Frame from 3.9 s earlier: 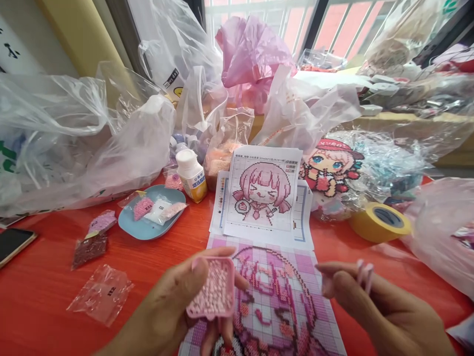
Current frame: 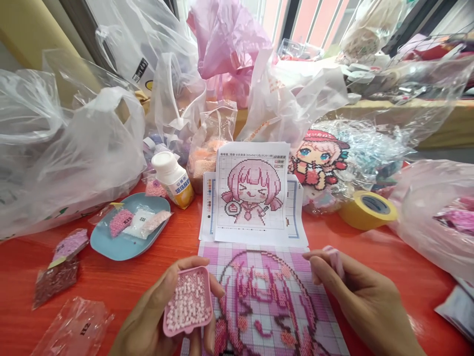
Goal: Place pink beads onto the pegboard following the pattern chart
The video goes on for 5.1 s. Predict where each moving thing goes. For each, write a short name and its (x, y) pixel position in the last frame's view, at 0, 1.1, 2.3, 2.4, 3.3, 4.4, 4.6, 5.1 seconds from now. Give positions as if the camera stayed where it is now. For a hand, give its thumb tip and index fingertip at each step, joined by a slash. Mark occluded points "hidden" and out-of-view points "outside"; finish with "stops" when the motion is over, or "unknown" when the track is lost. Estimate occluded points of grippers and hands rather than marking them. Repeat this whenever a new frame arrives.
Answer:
pink square bead tray: (188, 301) (246, 300) (261, 331) (262, 335) (276, 355) outside outside (268, 341)
pink tweezers: (335, 260) (319, 305) (317, 325) (314, 324) (319, 339) (310, 326) (310, 325) (332, 315)
left hand: (181, 266)/(214, 279) outside/(255, 273) outside/(270, 302) outside/(271, 301) outside/(261, 286) outside/(272, 302) outside/(274, 304) outside/(260, 286)
right hand: (310, 262)/(311, 273) (317, 307)/(319, 303) (317, 329)/(313, 320) (317, 329)/(313, 320) (343, 347)/(324, 331) (332, 333)/(316, 319) (332, 334)/(318, 320) (344, 322)/(335, 320)

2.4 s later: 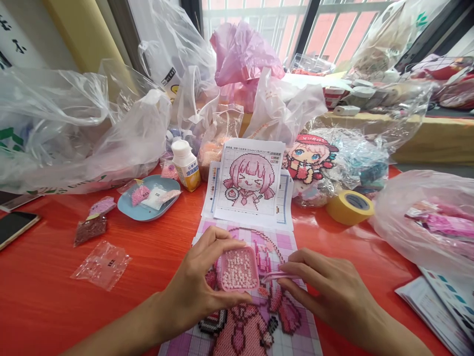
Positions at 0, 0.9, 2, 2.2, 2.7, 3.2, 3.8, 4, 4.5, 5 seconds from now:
pink square bead tray: (238, 269) (246, 278) (248, 283) (249, 284) (243, 274) stops
pink tweezers: (281, 276) (280, 276) (276, 271) (276, 271) (293, 265) (291, 271) (291, 272) (290, 273) (290, 272) (291, 265)
left hand: (253, 304)/(248, 247) (256, 311)/(241, 234) (259, 316)/(247, 243) (258, 317)/(248, 244) (253, 302)/(241, 237) (253, 300)/(243, 241) stops
right hand: (283, 278)/(282, 275) (295, 281)/(284, 272) (291, 275)/(281, 267) (291, 276)/(282, 268) (301, 269)/(295, 268) (293, 272)/(293, 276) (290, 272)/(289, 274) (289, 272)/(289, 274) (289, 271)/(287, 272) (293, 269)/(285, 265)

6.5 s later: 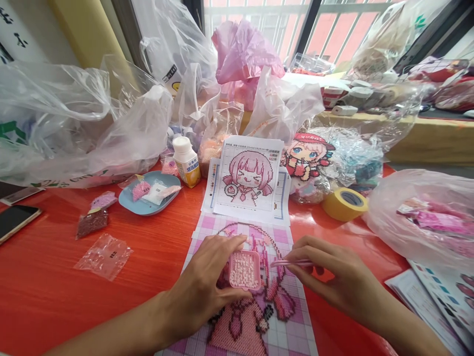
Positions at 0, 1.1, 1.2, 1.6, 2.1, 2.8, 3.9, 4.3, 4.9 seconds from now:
pink tweezers: (290, 262) (285, 264) (285, 264) (284, 264) (278, 265) (283, 262) (285, 265) (285, 264) (276, 266)
left hand: (251, 292)/(246, 239) (252, 291)/(247, 241) (253, 292)/(247, 243) (254, 296)/(250, 245) stops
right hand: (291, 265)/(287, 268) (284, 265)/(281, 266) (284, 265)/(281, 266) (284, 266)/(280, 266) (282, 266)/(273, 264) (288, 264)/(279, 262) (285, 267)/(278, 268) (287, 267)/(278, 267) (281, 270)/(268, 266)

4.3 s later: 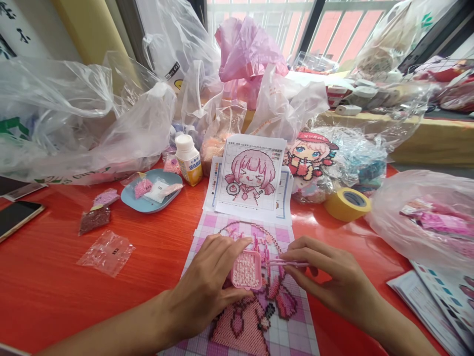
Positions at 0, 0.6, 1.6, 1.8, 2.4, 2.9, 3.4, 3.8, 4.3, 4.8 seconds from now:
right hand: (289, 266)/(280, 265) (284, 269)/(270, 265) (288, 267)/(284, 268) (288, 267)/(284, 268) (293, 265)/(283, 262) (286, 269)/(274, 266) (283, 269)/(272, 267) (292, 265)/(282, 264) (283, 270)/(273, 267) (291, 267)/(283, 268)

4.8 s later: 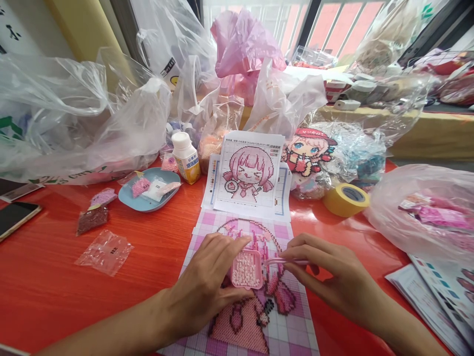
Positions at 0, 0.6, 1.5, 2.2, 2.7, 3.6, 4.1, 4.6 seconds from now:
right hand: (289, 264)/(282, 264) (289, 268)/(283, 271) (289, 266)/(281, 265) (284, 269)/(270, 265) (283, 267)/(271, 265) (288, 266)/(282, 267) stops

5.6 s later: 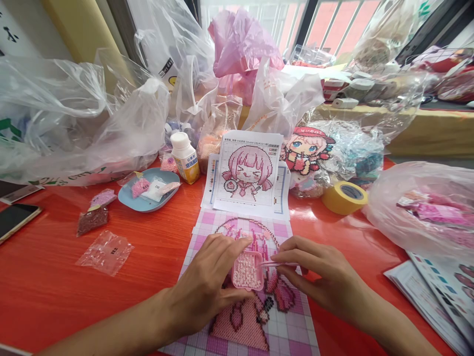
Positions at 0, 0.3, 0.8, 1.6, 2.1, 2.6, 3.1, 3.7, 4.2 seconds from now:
pink square bead tray: (248, 271) (244, 262) (243, 260) (244, 263) (245, 266) (247, 269) (247, 270) (243, 262) (243, 264)
pink tweezers: (280, 264) (289, 256) (286, 263) (285, 263) (284, 262) (279, 262) (279, 263) (289, 260) (285, 266)
left hand: (256, 294)/(252, 243) (253, 282)/(248, 237) (255, 280)/(248, 235) (254, 281)/(249, 236) (255, 286)/(250, 239) (257, 294)/(251, 243) (256, 294)/(251, 244) (256, 280)/(247, 235) (256, 281)/(251, 236)
right hand: (282, 266)/(272, 265) (292, 259)/(282, 258) (288, 266)/(281, 267) (287, 265)/(279, 265) (286, 265)/(276, 263) (283, 264)/(271, 262) (282, 265)/(269, 263) (292, 264)/(284, 263) (289, 267)/(281, 269)

